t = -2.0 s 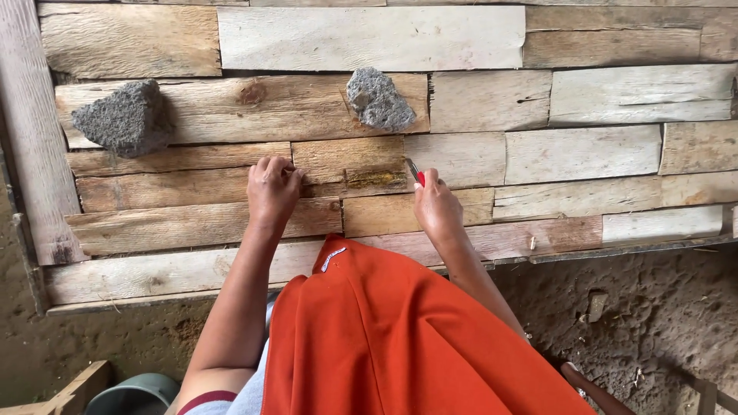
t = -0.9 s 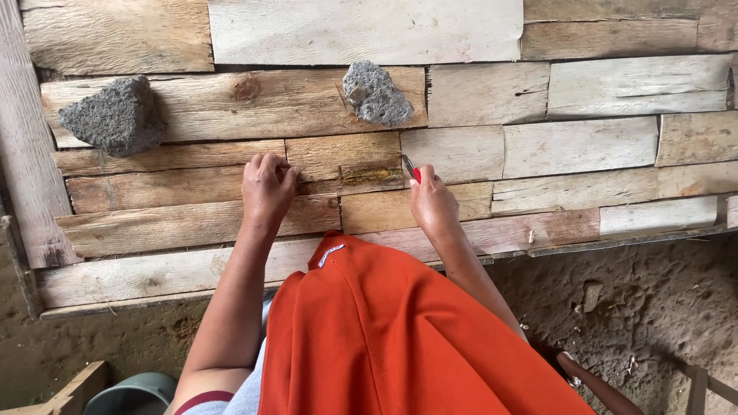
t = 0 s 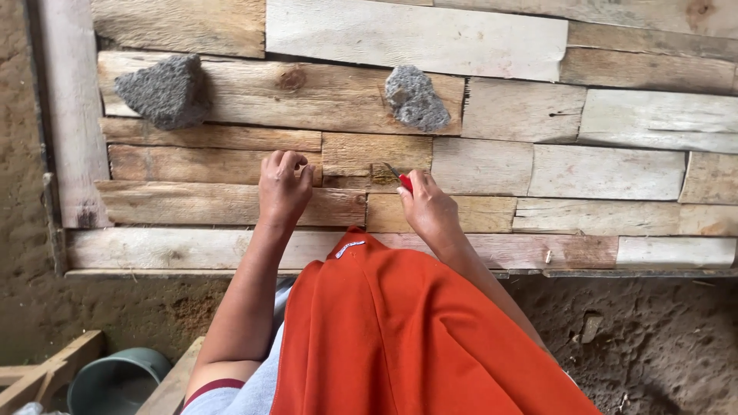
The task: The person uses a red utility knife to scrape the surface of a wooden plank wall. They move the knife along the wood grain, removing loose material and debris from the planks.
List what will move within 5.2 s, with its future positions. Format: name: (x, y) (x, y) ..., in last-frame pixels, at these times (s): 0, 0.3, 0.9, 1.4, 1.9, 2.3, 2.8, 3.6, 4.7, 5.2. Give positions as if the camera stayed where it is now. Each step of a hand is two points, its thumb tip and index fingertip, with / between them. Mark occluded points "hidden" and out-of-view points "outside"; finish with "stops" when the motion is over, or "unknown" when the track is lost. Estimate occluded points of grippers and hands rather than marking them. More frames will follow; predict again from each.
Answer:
red utility knife: (405, 181) (375, 188) (367, 189) (367, 190) (368, 192) (370, 191) (356, 199) (353, 201) stops
left hand: (311, 169)/(303, 165) (286, 189)/(276, 172) (284, 207)/(269, 188) (286, 214)/(267, 189) (287, 215)/(268, 189) (291, 215)/(270, 188) (285, 216)/(258, 188) (251, 212)/(196, 192) stops
right hand: (402, 192)/(410, 182) (364, 200)/(375, 189) (358, 205)/(364, 195) (355, 204)/(363, 193) (355, 205)/(363, 192) (357, 204)/(366, 192) (349, 216)/(355, 197) stops

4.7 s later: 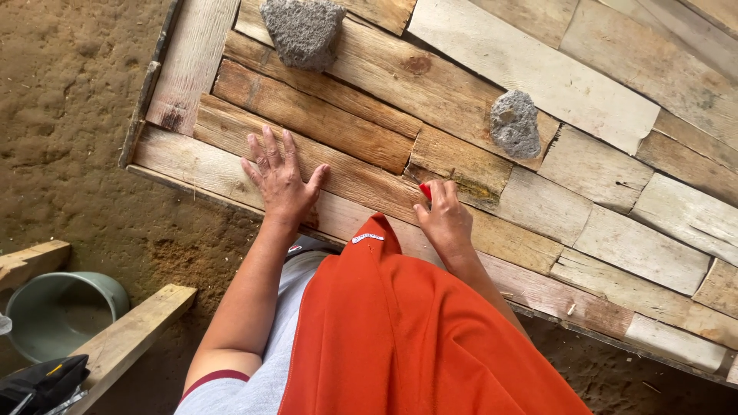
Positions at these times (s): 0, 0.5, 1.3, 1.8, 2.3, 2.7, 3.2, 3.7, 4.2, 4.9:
red utility knife: (426, 190) (425, 190) (443, 145) outside outside outside outside outside stops
left hand: (328, 170)/(287, 134) (327, 169)/(287, 133) (354, 104)/(329, 51) outside outside outside outside outside outside outside
right hand: (415, 210)/(426, 191) (416, 209)/(427, 188) (432, 157)/(443, 140) outside outside outside outside outside stops

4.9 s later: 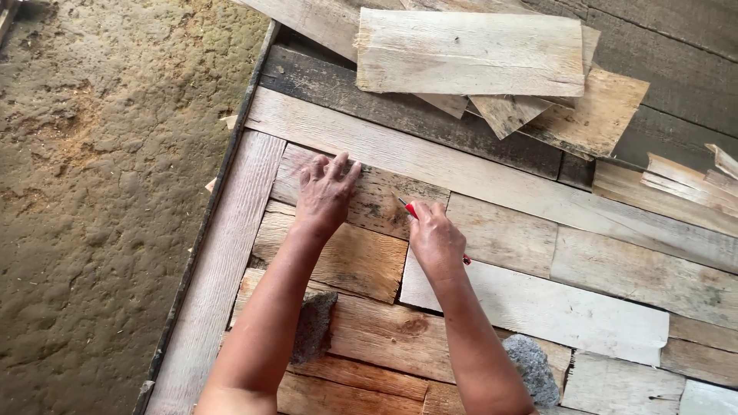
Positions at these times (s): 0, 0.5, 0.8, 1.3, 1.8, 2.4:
red utility knife: (412, 210) (413, 211) (418, 217) (438, 272) (422, 289) (347, 218)
left hand: (352, 192)/(356, 168) (370, 208)/(368, 174) (374, 212)/(369, 176) (380, 240)/(381, 198) (396, 293)/(391, 253) (284, 183)/(286, 160)
right hand: (409, 220)/(412, 210) (413, 222)/(416, 211) (419, 228)/(421, 217) (436, 284)/(437, 267) (407, 306)/(420, 279) (341, 231)/(345, 209)

